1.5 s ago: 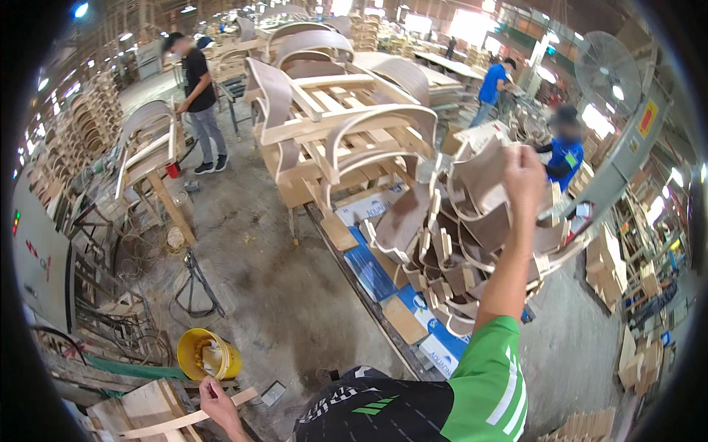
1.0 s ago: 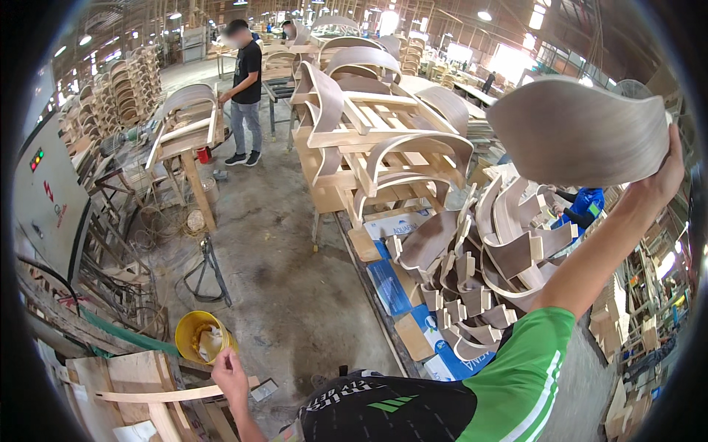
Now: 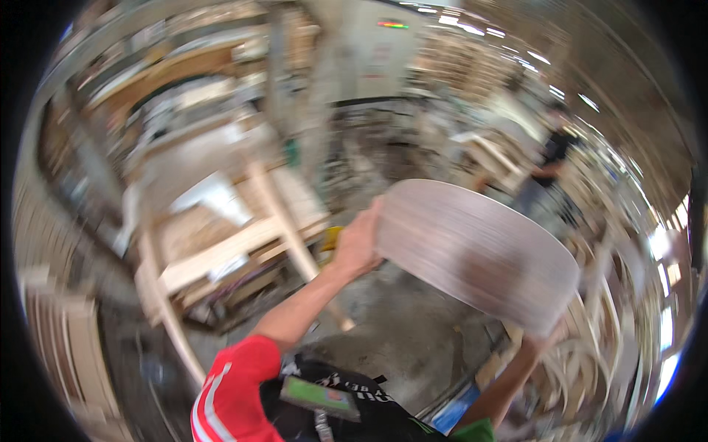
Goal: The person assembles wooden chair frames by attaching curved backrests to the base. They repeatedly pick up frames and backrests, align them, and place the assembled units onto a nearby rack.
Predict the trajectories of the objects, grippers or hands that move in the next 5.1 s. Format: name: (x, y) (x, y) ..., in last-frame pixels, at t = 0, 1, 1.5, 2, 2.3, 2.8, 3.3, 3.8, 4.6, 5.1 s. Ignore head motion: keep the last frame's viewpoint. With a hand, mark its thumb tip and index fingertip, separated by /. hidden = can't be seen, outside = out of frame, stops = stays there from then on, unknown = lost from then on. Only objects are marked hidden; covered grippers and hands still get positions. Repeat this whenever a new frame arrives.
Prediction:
curved dark wood backrest: (476, 252) (186, 147) (183, 160) (187, 166) (188, 164) (202, 152) (200, 151) (195, 154) (184, 153) (182, 161)
left hand: (380, 245)/(374, 195) (129, 199)/(121, 190) (130, 203)/(123, 196) (131, 210)/(122, 201) (131, 208)/(122, 198) (129, 209)/(122, 198) (130, 210)/(125, 201) (132, 207)/(127, 200) (134, 208)/(126, 197) (172, 351)/(188, 357)
right hand: (548, 310)/(557, 295) (255, 140)/(258, 120) (241, 146)/(249, 132) (245, 147)/(252, 135) (245, 145)/(250, 133) (247, 146)/(253, 130) (254, 152)/(259, 149) (256, 154)/(259, 152) (225, 131)/(238, 113) (332, 305)/(337, 315)

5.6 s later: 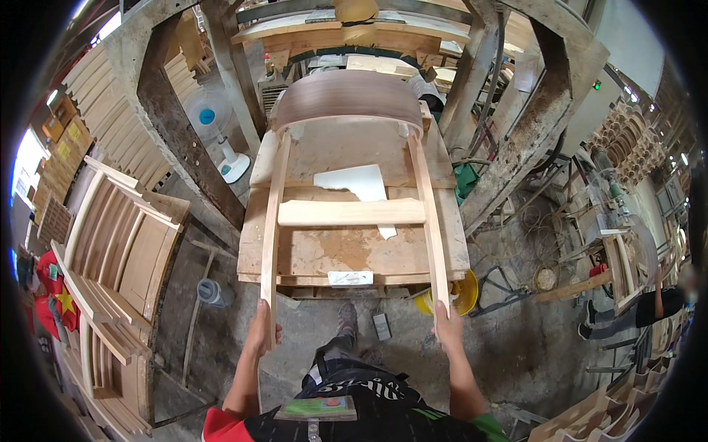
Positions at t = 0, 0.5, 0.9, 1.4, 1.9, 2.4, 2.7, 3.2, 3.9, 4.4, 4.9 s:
curved dark wood backrest: (350, 97) (348, 84) (340, 74) (328, 80) (326, 83) (341, 85) (344, 89) (351, 93) stops
light wooden chair frame: (352, 212) (351, 186) (348, 162) stops
left hand: (259, 301)/(274, 316) (265, 264)/(274, 276) (267, 232)/(277, 246) stops
right hand: (439, 302)/(436, 312) (435, 270)/(435, 277) (431, 246)/(432, 250) (431, 244)/(433, 246) (432, 246)/(433, 248) (433, 244)/(435, 246) (434, 241)/(436, 244) (435, 240)/(436, 246) (432, 244)/(435, 249) (432, 240)/(431, 248) (435, 239)/(431, 248)

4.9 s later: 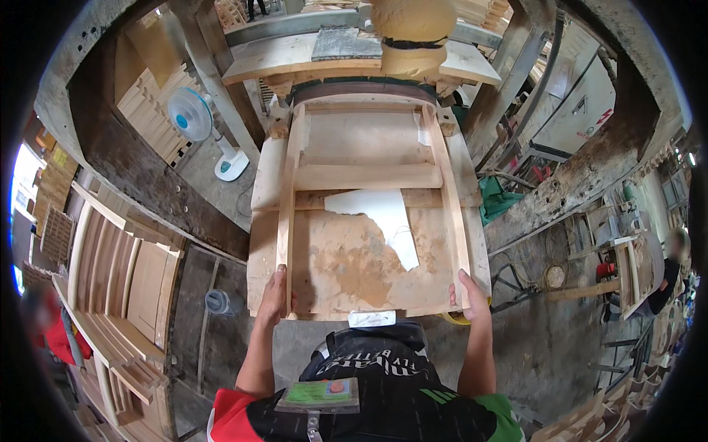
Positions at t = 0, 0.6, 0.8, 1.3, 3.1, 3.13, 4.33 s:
curved dark wood backrest: (365, 91) (362, 88) (366, 90) (375, 91) (389, 90) (392, 92) (369, 131)
light wooden chair frame: (367, 177) (367, 178) (369, 177) (372, 176) (373, 187) (375, 189) (366, 250)
left hand: (280, 265)/(291, 279) (281, 265)/(293, 277) (279, 265)/(291, 279) (271, 264)/(293, 284) (252, 277)/(271, 291) (250, 280)/(270, 293) (270, 309)/(269, 319)
right hand: (461, 270)/(455, 276) (461, 270)/(453, 276) (461, 270)/(453, 277) (464, 274)/(448, 277) (455, 293)/(441, 300) (454, 295)/(440, 302) (434, 352)/(439, 350)

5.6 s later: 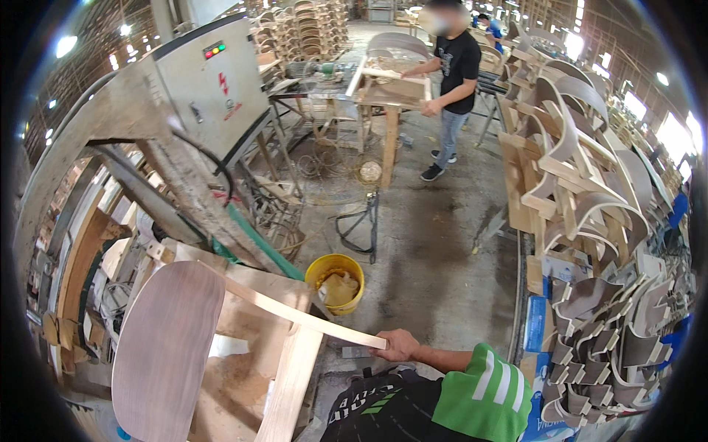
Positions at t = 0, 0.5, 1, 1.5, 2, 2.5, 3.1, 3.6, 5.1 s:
curved dark wood backrest: (166, 348) (390, 282) (585, 68) (426, 9) (406, 34) (400, 32) (391, 34) (386, 37) (398, 43)
light wooden chair frame: (290, 381) (396, 358) (459, 191) (414, 105) (402, 96) (397, 73) (389, 69) (387, 72) (394, 76)
left hand: outside (279, 417)/(276, 414) (334, 266)/(305, 241) (339, 203)/(332, 205) (347, 159)/(339, 165) (355, 113)/(349, 119) (355, 102)/(350, 109) (357, 103)/(349, 111) (399, 244)/(400, 258)
right hand: (370, 352)/(375, 344) (452, 338)/(455, 331) (502, 258)/(497, 260) (480, 178)/(482, 180) (453, 155)/(456, 160) (432, 117)/(435, 121) (421, 104)/(425, 108) (422, 110)/(430, 111) (382, 206)/(371, 211)

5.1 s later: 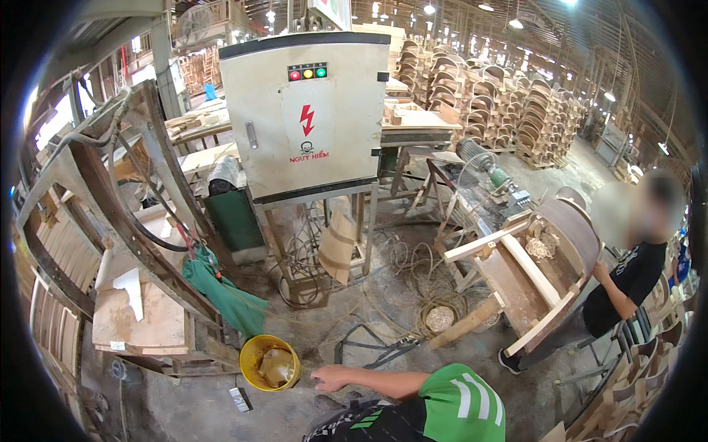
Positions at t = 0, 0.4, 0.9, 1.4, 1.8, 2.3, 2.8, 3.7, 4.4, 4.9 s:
left hand: (292, 419)/(287, 422) (299, 430)/(296, 433) outside outside outside outside unknown
right hand: (316, 390)/(313, 379) (359, 398)/(366, 396) (320, 405)/(324, 408) (249, 420)/(253, 420) (200, 407)/(204, 409) (133, 399)/(137, 400) unknown

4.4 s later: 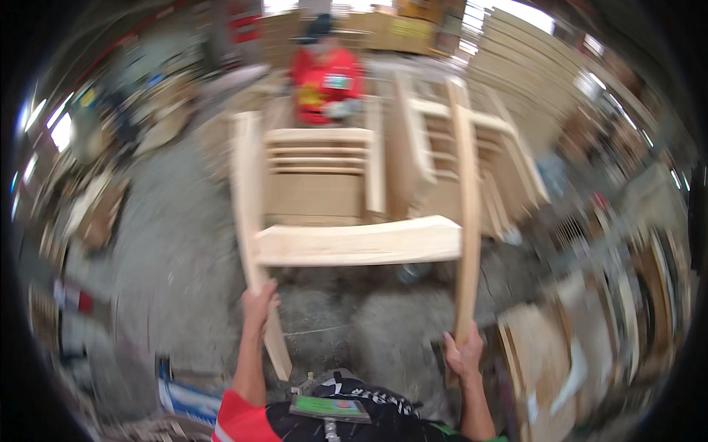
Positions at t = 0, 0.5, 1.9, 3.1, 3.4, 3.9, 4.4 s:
light wooden chair frame: (358, 243) (491, 413) outside stops
left hand: (271, 285)/(271, 286) (390, 378)/(382, 371) (542, 430)/(548, 424) outside outside unknown
right hand: (446, 335)/(462, 318) outside outside unknown

